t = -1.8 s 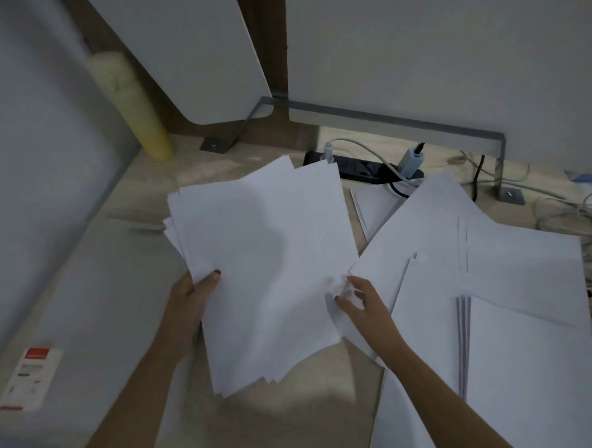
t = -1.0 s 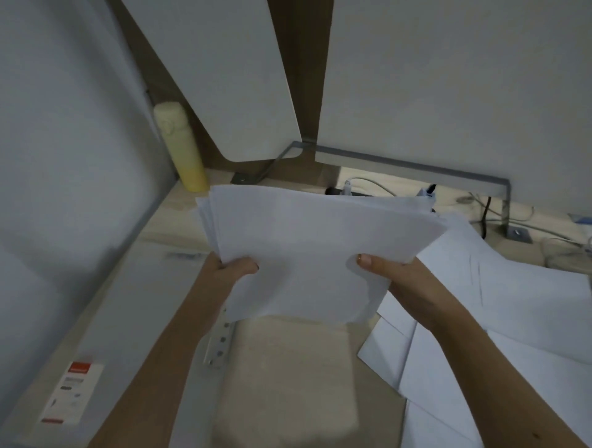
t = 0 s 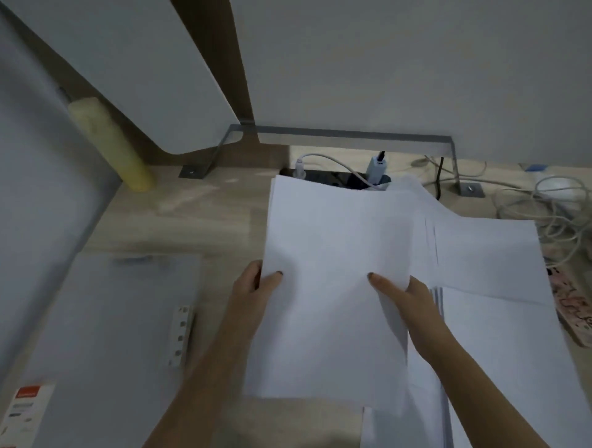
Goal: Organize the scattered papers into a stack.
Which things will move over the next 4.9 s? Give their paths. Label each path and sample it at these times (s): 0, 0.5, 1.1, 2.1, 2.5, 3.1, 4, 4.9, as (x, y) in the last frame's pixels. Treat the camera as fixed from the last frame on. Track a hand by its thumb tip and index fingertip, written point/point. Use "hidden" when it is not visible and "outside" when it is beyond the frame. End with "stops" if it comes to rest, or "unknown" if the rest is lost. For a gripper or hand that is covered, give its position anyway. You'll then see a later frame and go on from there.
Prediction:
bunch of white paper sheets: (333, 291) (493, 382) (510, 399) (511, 277) (431, 296) (434, 297) (294, 351) (251, 356)
left hand: (280, 273)/(285, 273) (443, 347)/(441, 356) (458, 363)/(449, 353) (442, 302)/(437, 276) (379, 313)/(365, 282) (381, 315)/(364, 278) (248, 315)/(243, 310) (347, 320)/(343, 297)
right hand: (370, 273)/(369, 273) (534, 358)/(528, 358) (548, 383)/(568, 368) outside/(552, 301) (481, 313)/(478, 283) (489, 307)/(477, 280) (338, 326)/(335, 310) (446, 336)/(445, 323)

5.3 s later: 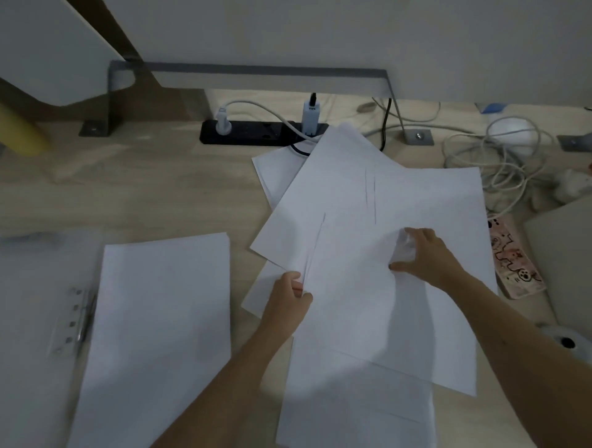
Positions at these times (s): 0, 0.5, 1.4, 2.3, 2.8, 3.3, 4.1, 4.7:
bunch of white paper sheets: (388, 300) (387, 311) (385, 343) (375, 304) (417, 259) (414, 268) (364, 201) (357, 234)
bunch of white paper sheets: (356, 402) (356, 402) (352, 428) (327, 408) hidden hidden hidden hidden
left hand: (309, 293)/(300, 273) (303, 320)/(295, 310) (283, 377)/(280, 379) (338, 320)/(337, 304) (386, 250)/(378, 243) (384, 262)/(378, 248) (287, 224)/(288, 211) (287, 240)/(287, 219)
right hand: (388, 267)/(405, 231) (405, 271)/(425, 259) (448, 354)/(443, 340) (453, 330)/(447, 334) (474, 264)/(489, 252) (457, 265)/(469, 264) (422, 238)/(412, 212) (397, 257)/(394, 217)

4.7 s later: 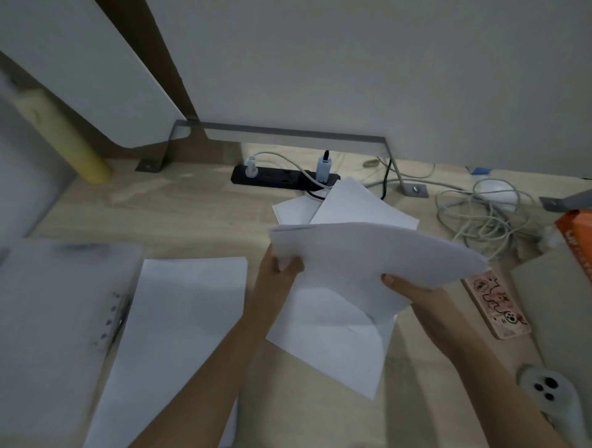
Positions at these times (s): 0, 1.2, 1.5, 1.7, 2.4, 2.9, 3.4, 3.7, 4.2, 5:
bunch of white paper sheets: (356, 263) (214, 351) (215, 350) (210, 349) (181, 345) stops
bunch of white paper sheets: (356, 208) (356, 208) (356, 208) (356, 208) (331, 241) (355, 265) (366, 300) (374, 300) (387, 297) hidden
bunch of white paper sheets: (328, 342) (328, 342) (328, 342) (328, 342) (315, 334) (357, 377) (380, 416) (383, 404) (388, 432) hidden
bunch of white paper sheets: (296, 211) (296, 211) (296, 211) (296, 211) (296, 211) (296, 211) (285, 257) (266, 243) (324, 314) (348, 336)
left hand: (299, 260)/(299, 244) (146, 339)/(126, 316) (151, 329)/(125, 308) (155, 317)/(129, 293) (296, 282)/(291, 274) (305, 300)/(302, 305) (261, 254)/(272, 252) (226, 242)/(237, 241) (253, 282)/(262, 281) (305, 315)/(297, 311)
right hand: (383, 276)/(383, 247) (226, 339)/(237, 317) (231, 339)/(242, 307) (249, 323)/(263, 302) (378, 323)/(376, 320) (406, 340)/(397, 324) (416, 351)/(413, 343) (428, 354)/(426, 337) (411, 352)/(402, 344) (387, 346)/(379, 329)

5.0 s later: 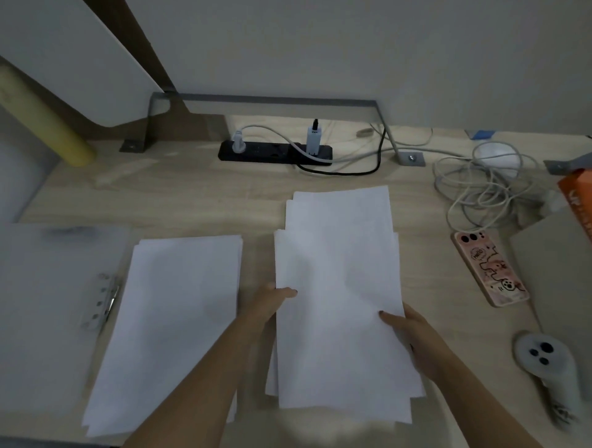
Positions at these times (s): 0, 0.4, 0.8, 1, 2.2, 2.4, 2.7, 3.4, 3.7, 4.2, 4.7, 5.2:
bunch of white paper sheets: (342, 309) (357, 193) (347, 232) (343, 245) (210, 319) (202, 327) (207, 326) (233, 331) (257, 242) (281, 234) (279, 247) (281, 230)
left hand: (296, 289)/(289, 286) (291, 233)/(293, 224) (300, 233)/(297, 218) (309, 227)/(303, 213) (134, 312)/(137, 302) (133, 327)/(119, 310) (141, 321)/(120, 312) (175, 306)/(173, 311) (189, 244)/(184, 232) (193, 238)/(197, 213) (154, 189)/(166, 201) (180, 222)/(178, 192)
right hand: (378, 316)/(371, 300) (400, 248)/(388, 240) (395, 246)/(389, 231) (394, 239)/(388, 229) (237, 310)/(228, 307) (229, 315)/(230, 304) (227, 325)/(229, 314) (233, 303)/(239, 304) (256, 243)/(262, 238) (289, 241)/(297, 208) (301, 251)/(292, 224) (295, 227)/(298, 203)

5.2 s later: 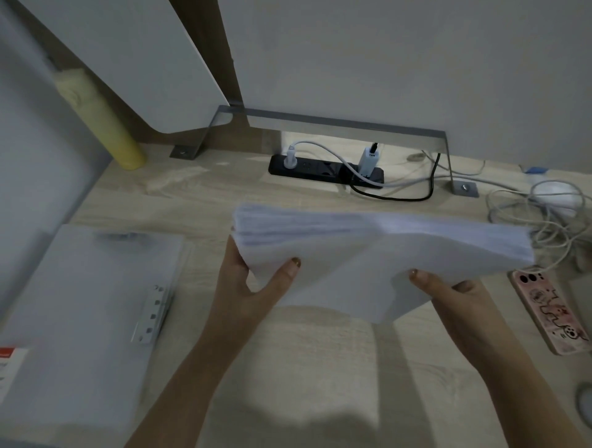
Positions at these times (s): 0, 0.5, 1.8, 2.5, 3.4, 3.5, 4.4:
bunch of white paper sheets: (356, 263) (346, 279) (352, 272) (346, 283) (350, 273) (348, 277) (353, 253)
left hand: (296, 264)/(281, 226) (281, 282)/(277, 250) (299, 271)/(294, 245) (276, 223)/(287, 226) (298, 275)/(293, 251) (297, 269)/(288, 247) (361, 191)/(358, 191)
right hand: (423, 283)/(405, 248) (418, 279)/(404, 262) (405, 265)/(404, 246) (420, 294)/(400, 255) (388, 285)/(396, 264) (391, 285)/(393, 268) (418, 302)/(410, 281)

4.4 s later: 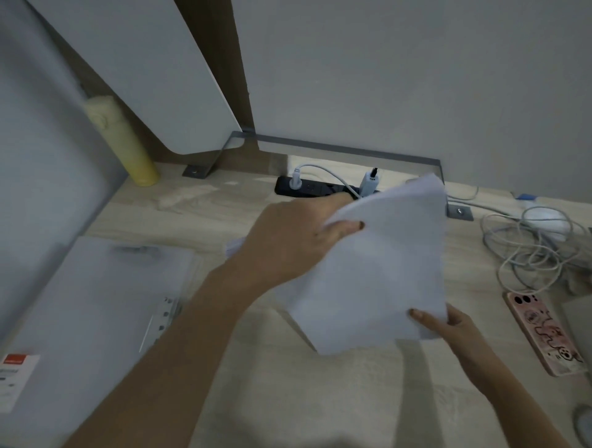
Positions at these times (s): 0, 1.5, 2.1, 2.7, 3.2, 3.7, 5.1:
bunch of white paper sheets: (356, 268) (341, 287) (345, 300) (365, 270) (373, 306) (382, 291) (460, 366)
left hand: (364, 212)/(361, 213) (274, 273)/(269, 272) (289, 282)/(298, 276) (312, 278)/(314, 256) (307, 302)/(311, 286) (330, 287)/(326, 281) (416, 337)/(412, 326)
right hand: (416, 315)/(408, 297) (394, 295)/(394, 282) (389, 328)/(377, 314) (405, 307)/(401, 286) (409, 307)/(404, 294) (422, 318)/(424, 310) (501, 358)/(510, 349)

